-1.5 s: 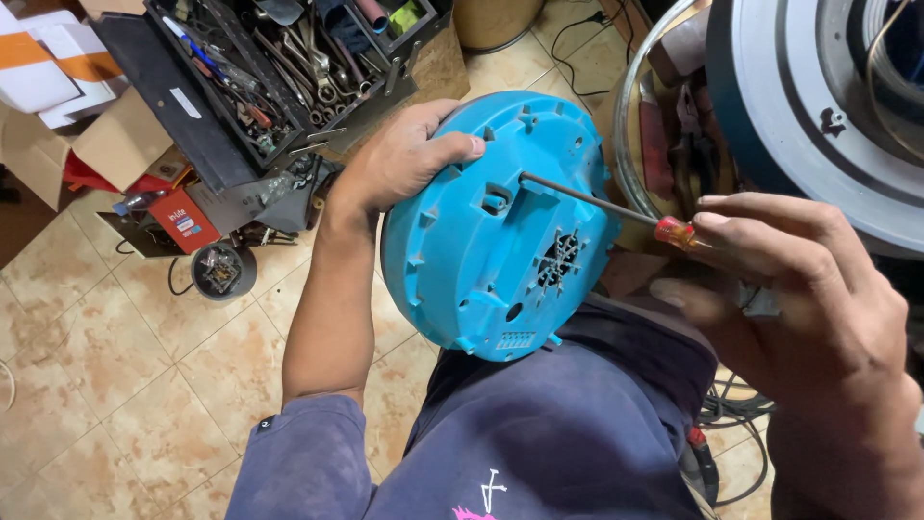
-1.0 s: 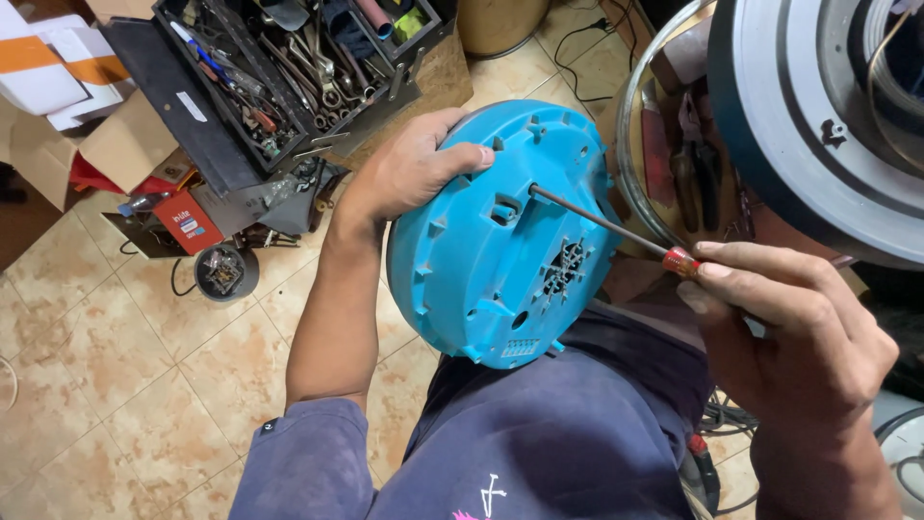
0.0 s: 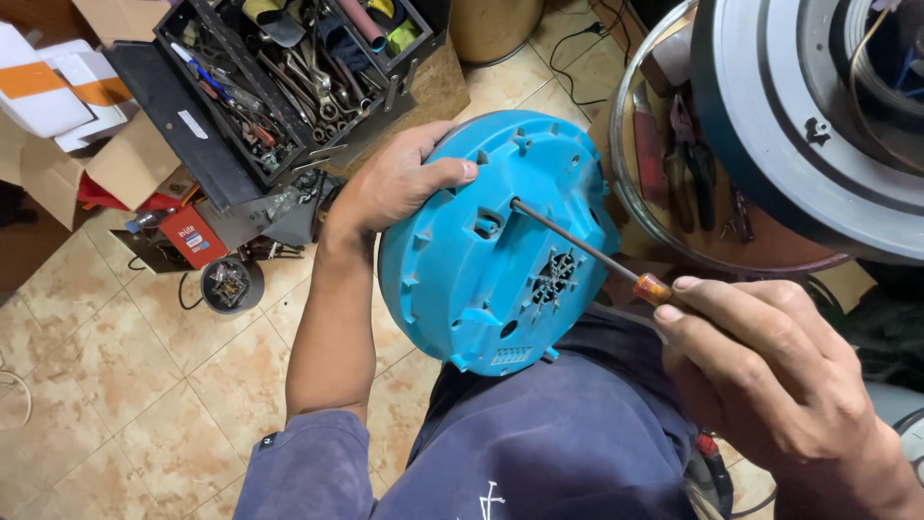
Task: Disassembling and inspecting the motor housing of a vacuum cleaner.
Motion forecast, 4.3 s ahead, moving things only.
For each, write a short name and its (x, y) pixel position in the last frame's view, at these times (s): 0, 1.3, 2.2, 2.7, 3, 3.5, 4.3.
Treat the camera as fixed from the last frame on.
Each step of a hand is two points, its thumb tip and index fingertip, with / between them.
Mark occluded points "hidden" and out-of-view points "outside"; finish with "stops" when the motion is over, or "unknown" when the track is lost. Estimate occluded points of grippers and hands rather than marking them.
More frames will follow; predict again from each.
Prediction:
long screwdriver with red and amber handle: (644, 285) (623, 282) (618, 279) (635, 271) (645, 256) (654, 262) (657, 269)
right hand: (668, 320)/(669, 310) (631, 306)/(668, 293) (649, 302)/(674, 288) (679, 297)/(705, 248) (655, 342)/(693, 249) (687, 290)/(715, 243) (695, 289)/(715, 266)

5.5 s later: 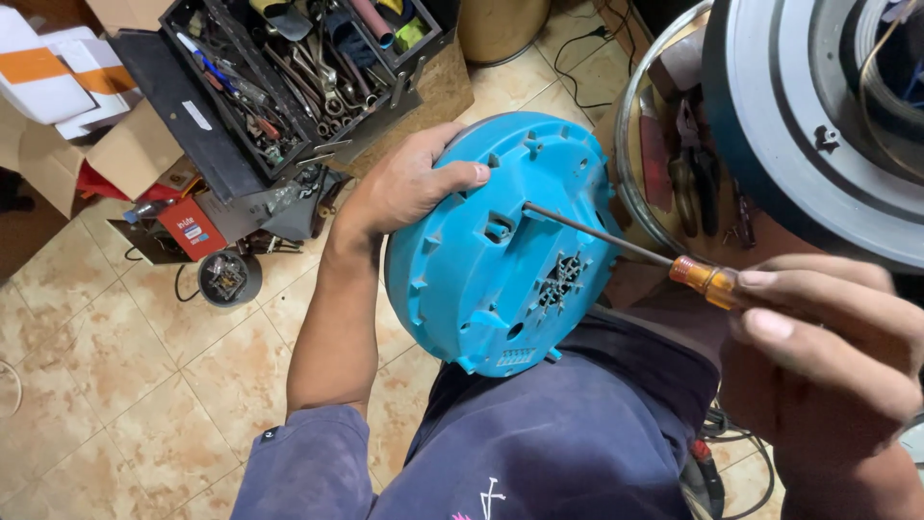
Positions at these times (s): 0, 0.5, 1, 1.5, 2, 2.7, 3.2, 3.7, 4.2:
blue plastic motor housing: (501, 244) (499, 245) (500, 244) (523, 244) (513, 245) (504, 246) (504, 239) (507, 248) (519, 275)
long screwdriver with red and amber handle: (681, 270) (687, 269) (739, 280) (897, 317) (816, 386) hidden hidden hidden hidden
small silver screw: hidden hidden (522, 205) (663, 202) hidden hidden hidden hidden hidden
left hand: (478, 175)/(486, 151) (476, 176)/(487, 151) (473, 174)/(486, 150) (497, 174)/(508, 148) (479, 178)/(490, 154) (484, 182)/(489, 157) (454, 174)/(474, 142) (447, 164)/(473, 157) (493, 181)/(524, 179)
right hand: (731, 297)/(769, 317) (716, 297)/(789, 273) (837, 303)/(845, 282) outside (829, 383)/(840, 356) (558, 317)/(558, 305) (745, 235)/(784, 207) (726, 209)/(742, 175) (577, 260)/(589, 211)

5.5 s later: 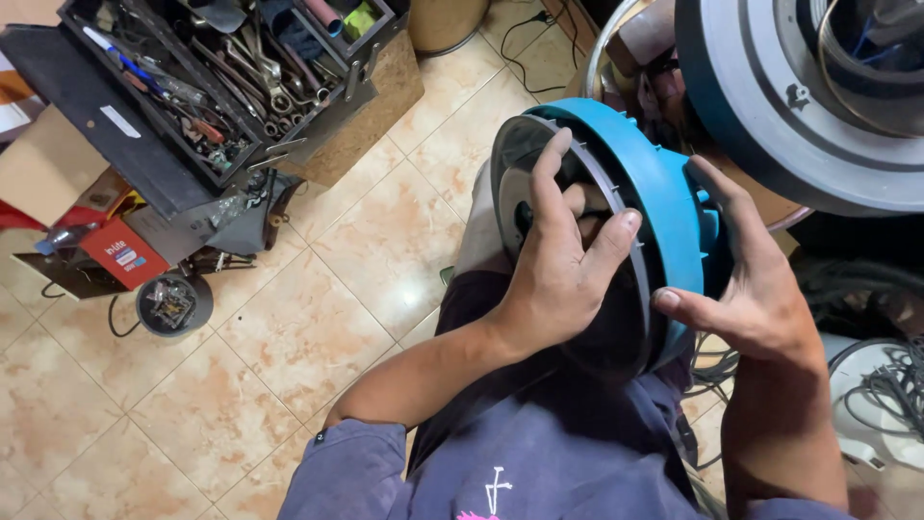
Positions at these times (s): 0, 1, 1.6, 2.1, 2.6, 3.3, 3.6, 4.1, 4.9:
blue plastic motor housing: (642, 217) (591, 188) (580, 202) (573, 227) (577, 231) (584, 227) (592, 227) (556, 253) (521, 206)
dark grey round inner cover: (570, 248) (567, 278) (571, 286) (575, 307) (579, 308) (580, 302) (577, 296) (557, 335) (436, 236)
left hand: (625, 228)/(564, 137) (542, 213)/(529, 180) (527, 237)/(519, 215) (512, 273)/(505, 269) (501, 252)/(511, 246) (513, 221)/(530, 167) (520, 229)/(552, 183) (542, 267)/(563, 233) (535, 299)/(463, 243)
right hand: (660, 305)/(692, 168) (680, 267)/(606, 152) (673, 282)/(603, 156) (675, 319)/(600, 175) (675, 315)/(596, 181) (673, 310)/(600, 177) (635, 337)/(603, 174) (598, 362)/(627, 198) (508, 309)/(595, 233)

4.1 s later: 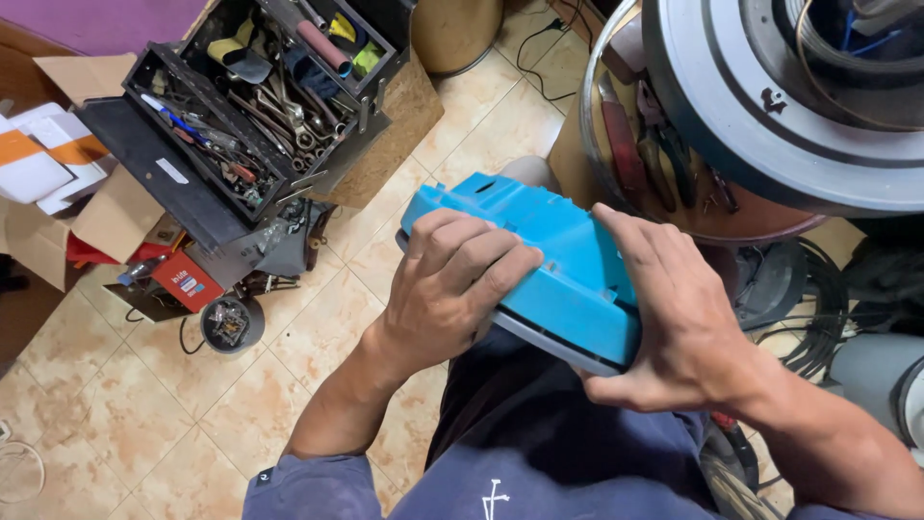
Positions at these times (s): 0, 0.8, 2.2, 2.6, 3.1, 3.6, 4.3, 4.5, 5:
blue plastic motor housing: (537, 263) (506, 221) (566, 242) (567, 243) (567, 250) (564, 256) (538, 253) (537, 251) (547, 249)
dark grey round inner cover: (541, 341) (427, 254) hidden hidden hidden hidden hidden hidden hidden
small silver screw: hidden hidden hidden hidden hidden hidden (561, 246) (504, 219) hidden
left hand: (524, 277)/(538, 244) (524, 308)/(456, 258) (495, 202)/(492, 156) (499, 195)/(507, 152) (489, 200)/(508, 152) (491, 205)/(502, 149) (466, 193)/(478, 152) (461, 192)/(474, 151) (479, 189)/(495, 147)
right hand: (591, 367)/(599, 207) (504, 318)/(572, 242) (776, 202)/(802, 170) (808, 215)/(808, 204) (779, 207)/(789, 211) (723, 213)/(725, 199) (568, 251)/(566, 232) (518, 219)/(511, 200) (535, 211)/(529, 184)

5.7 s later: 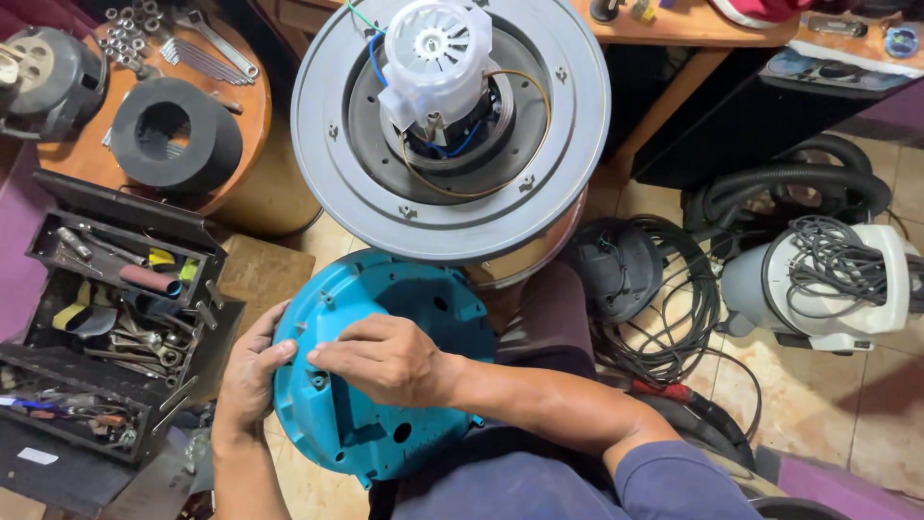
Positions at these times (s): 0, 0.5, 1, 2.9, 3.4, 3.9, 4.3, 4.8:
blue plastic motor housing: (383, 368) (371, 362) (377, 359) (341, 389) (371, 313) (354, 380) (358, 371) (368, 365)
brownish metal screw: hidden hidden hidden hidden hidden (265, 404) (270, 391) (331, 353)
left hand: (289, 347)/(300, 305) (263, 367)/(275, 314) (265, 349)/(287, 299) (269, 418)/(274, 384) (266, 323)/(267, 280) (265, 376)/(264, 330) (271, 367)/(269, 324) (281, 362)/(278, 315)
right hand: (333, 360)/(314, 353) (478, 316)/(471, 301) (611, 169)/(614, 158) outside unknown

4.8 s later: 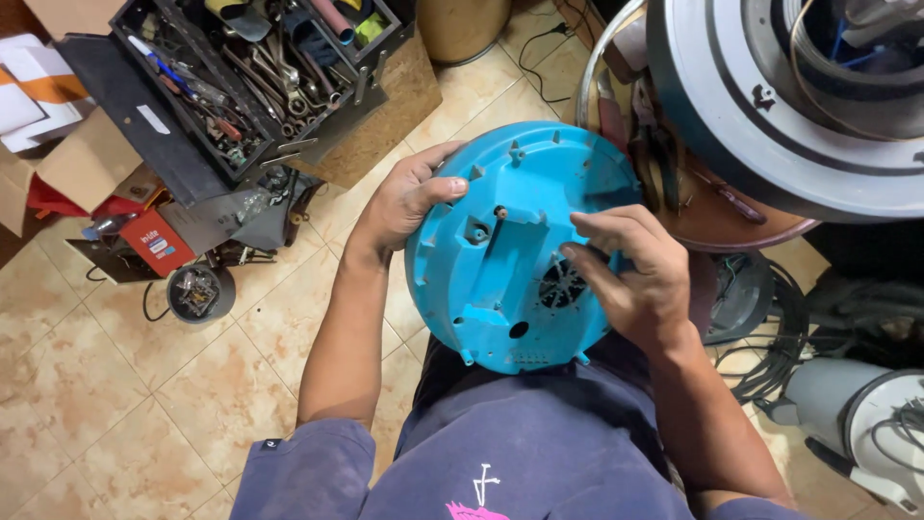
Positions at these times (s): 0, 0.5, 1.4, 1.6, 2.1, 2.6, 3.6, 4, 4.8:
blue plastic motor housing: (523, 247) (535, 252) (531, 250) (527, 252) (525, 252) (526, 255) (523, 251) (514, 255) (498, 258)
small clear-handled screwdriver: (729, 195) (682, 228) (610, 280) (599, 265) (580, 261) (558, 259) (549, 243) (493, 225) (451, 199)
left hand: (463, 186)/(475, 144) (470, 188)/(484, 140) (468, 195)/(483, 154) (465, 198)/(481, 157) (468, 201)/(479, 157) (472, 205)/(483, 160) (463, 204)/(475, 162) (436, 199)/(459, 163) (432, 205)/(451, 178)
right hand: (567, 243)/(573, 215) (750, 208)/(748, 220) (637, 303)/(651, 281) (633, 286)/(644, 267) (612, 280)/(617, 257) (580, 266)/(582, 251) (564, 263)/(576, 239) (501, 261)/(504, 208) (495, 228)/(481, 202)

